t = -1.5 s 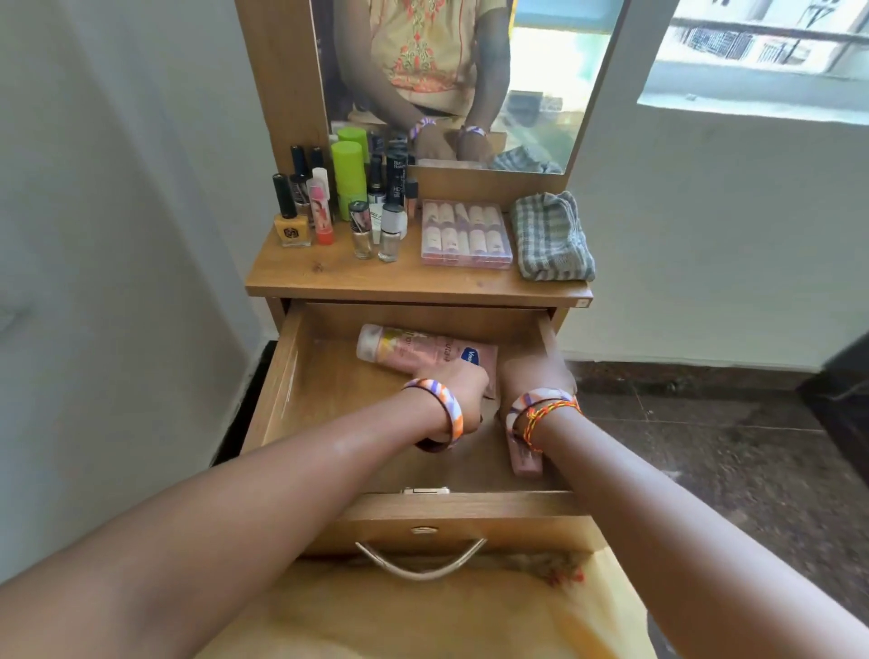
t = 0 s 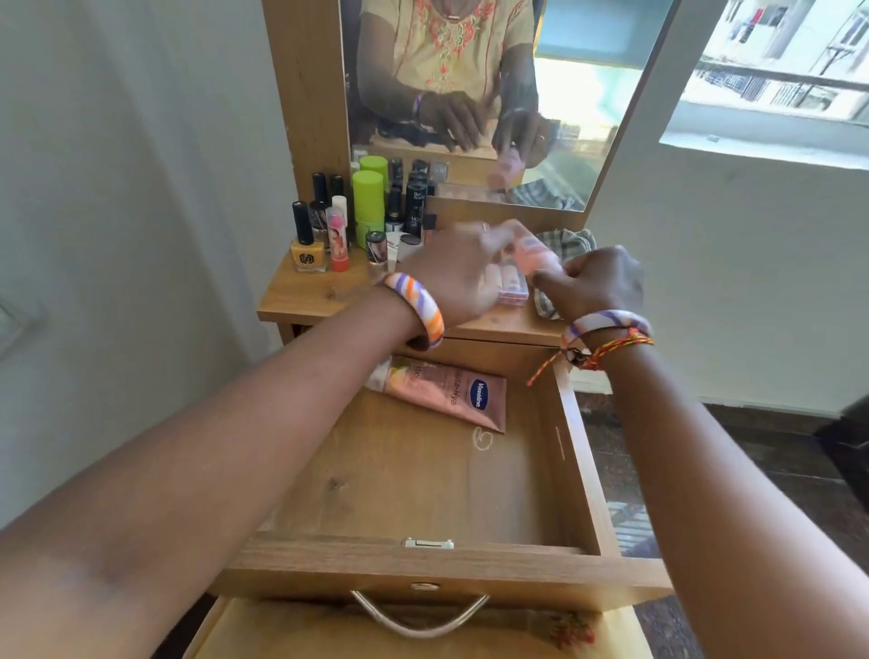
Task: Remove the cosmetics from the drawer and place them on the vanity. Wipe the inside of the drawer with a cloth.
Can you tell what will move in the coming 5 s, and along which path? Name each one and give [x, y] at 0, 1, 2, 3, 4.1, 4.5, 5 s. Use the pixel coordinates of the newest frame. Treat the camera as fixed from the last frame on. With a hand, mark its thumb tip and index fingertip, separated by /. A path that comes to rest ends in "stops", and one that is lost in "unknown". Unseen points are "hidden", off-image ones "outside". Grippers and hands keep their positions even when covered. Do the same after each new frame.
pink Vaseline lotion tube: [437, 387] [432, 402] [528, 234] [471, 257] stops
small pink bottle: [532, 253] [508, 255] hidden [514, 257] stops
grey and white checked cloth: [563, 265] [563, 265] [563, 265] [563, 265] [633, 346] [575, 421] [534, 465]
left hand: [492, 274]/[517, 238] [403, 428]/[405, 394] [484, 217]/[486, 190] [440, 311]/[444, 268] [621, 381]/[586, 315] [529, 293]/[543, 291] [468, 348]/[463, 349]
right hand: [527, 236]/[551, 295] [516, 222]/[539, 245] [558, 267]/[561, 248] [470, 313]/[491, 279] [653, 248]/[666, 291] [619, 314]/[616, 312] [525, 386]/[519, 389]

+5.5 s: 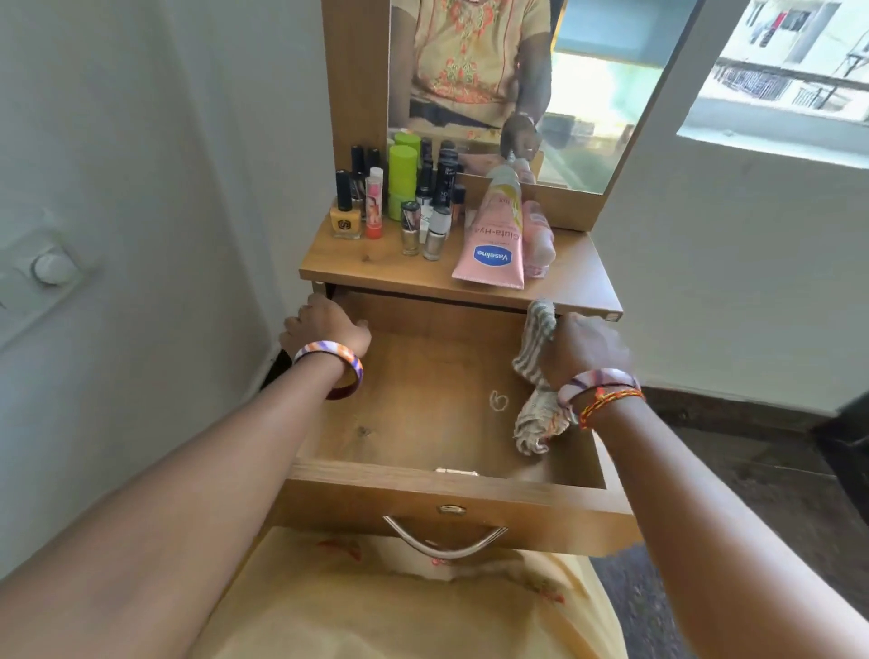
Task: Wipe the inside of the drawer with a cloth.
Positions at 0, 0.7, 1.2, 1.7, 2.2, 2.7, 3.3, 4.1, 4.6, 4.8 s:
grey and white checked cloth: [540, 382] [511, 395] [406, 384] [492, 389] [362, 370] [342, 396] [400, 491] [501, 435] [562, 401] [546, 490]
left hand: [359, 318]/[317, 311] [335, 320]/[319, 329] [338, 321]/[322, 331] [308, 329]/[309, 336] [303, 330]/[315, 340] [304, 337]/[315, 341] [354, 354]/[318, 322] [352, 359]/[317, 319] [353, 360]/[318, 323] [354, 342]/[321, 326]
right hand: [549, 331]/[557, 335] [462, 421]/[481, 380] [387, 403]/[376, 367] [486, 395]/[490, 400] [356, 347]/[352, 352] [338, 366]/[333, 361] [352, 473]/[365, 482] unknown

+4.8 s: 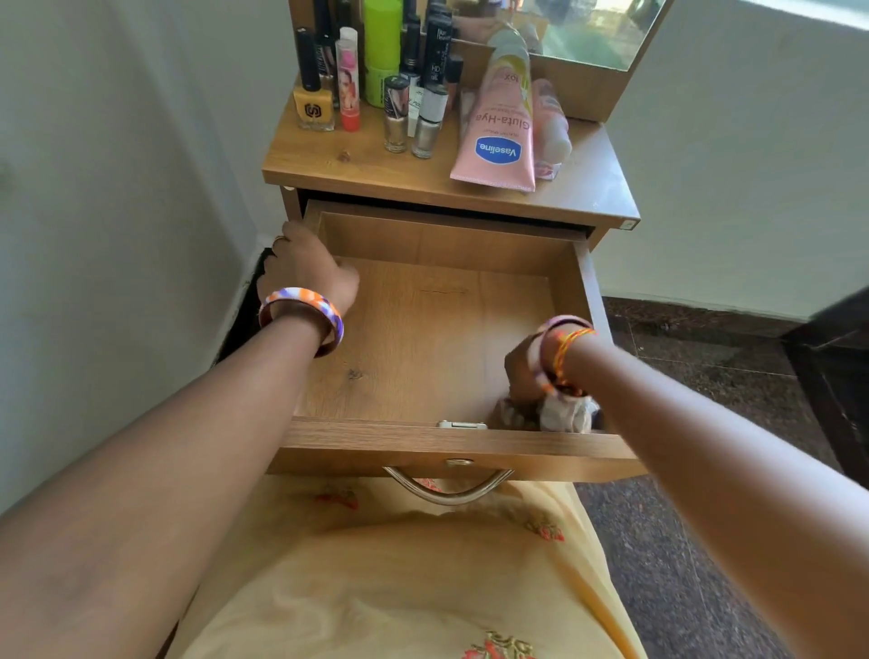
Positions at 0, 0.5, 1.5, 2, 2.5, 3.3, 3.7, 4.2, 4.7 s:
grey and white checked cloth: [554, 412] [466, 405] [400, 402] [564, 393] [580, 321] [458, 249] [372, 234] [330, 360] [475, 384]
left hand: [338, 259]/[298, 240] [299, 220]/[292, 241] [304, 240]/[293, 244] [308, 242]/[290, 239] [314, 262]/[294, 248] [311, 256]/[293, 248] [281, 212]/[297, 254] [233, 196]/[292, 256] [307, 235]/[302, 263]
right hand: [533, 399]/[552, 415] [447, 401]/[419, 411] [367, 414]/[352, 409] [549, 376]/[511, 367] [564, 365]/[578, 287] [443, 250]/[422, 192] [360, 244]/[313, 181] [340, 350]/[263, 335] [463, 386]/[408, 419]

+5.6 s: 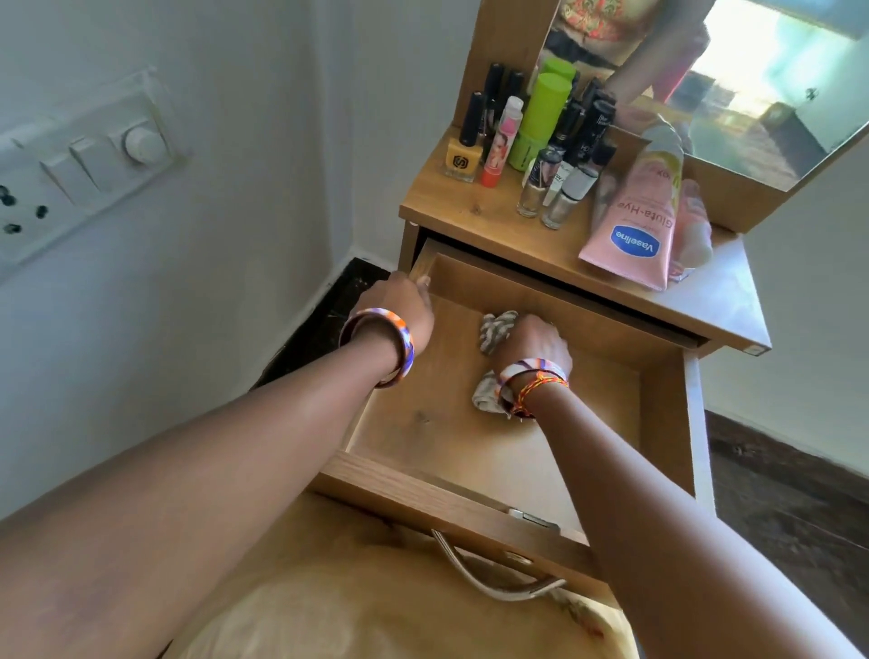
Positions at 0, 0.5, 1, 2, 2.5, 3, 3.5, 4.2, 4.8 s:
grey and white checked cloth: [498, 361] [454, 345] [454, 350] [458, 430] [608, 403] [612, 404] [559, 393] [622, 529] [420, 446]
right hand: [500, 329]/[510, 339] [445, 341]/[435, 304] [444, 338]/[434, 299] [453, 422]/[411, 392] [596, 399]/[605, 388] [626, 364]/[620, 361] [565, 393]/[550, 366] [601, 464]/[592, 448] [390, 444]/[379, 429]

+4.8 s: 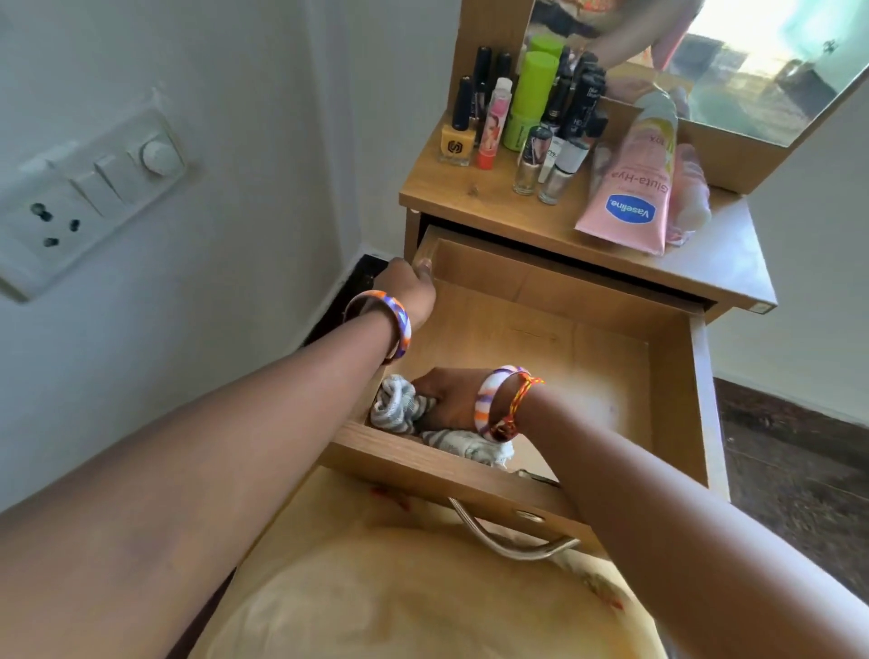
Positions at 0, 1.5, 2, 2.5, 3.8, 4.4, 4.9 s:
grey and white checked cloth: [434, 424] [666, 487] [677, 411] [685, 349] [526, 294] [416, 409] [604, 465]
left hand: [418, 259]/[407, 275] [423, 258]/[403, 279] [425, 263]/[400, 278] [426, 261]/[404, 279] [403, 268]/[407, 291] [412, 223]/[398, 270] [421, 309]/[399, 283]
right hand: [405, 423]/[395, 410] [683, 460]/[667, 457] unknown

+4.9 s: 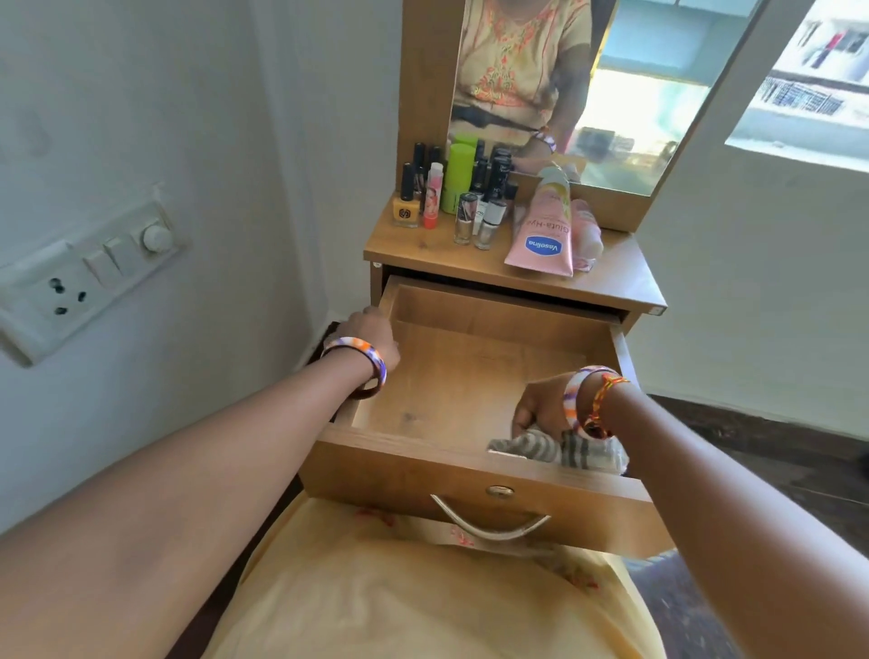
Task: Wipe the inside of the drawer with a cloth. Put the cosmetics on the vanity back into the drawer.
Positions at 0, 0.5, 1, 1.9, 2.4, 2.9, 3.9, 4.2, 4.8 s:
grey and white checked cloth: [559, 450] [519, 357] [515, 355] [522, 358] [534, 383] [633, 305] [639, 234] [639, 230] [649, 215]
left hand: [389, 341]/[369, 323] [530, 334]/[520, 346] [516, 321]/[530, 325] [496, 363]/[515, 307] [493, 362]/[505, 339] [554, 253]/[558, 284] [638, 290]/[633, 255] [640, 281]/[633, 258] [524, 170]/[521, 158]
right hand: [550, 442]/[508, 450] [528, 334]/[516, 309] [534, 337]/[492, 335] [530, 350]/[564, 308] [550, 392]/[549, 368] [658, 313]/[639, 284] [635, 262]/[646, 255] [636, 260]/[652, 252] [553, 204]/[552, 186]

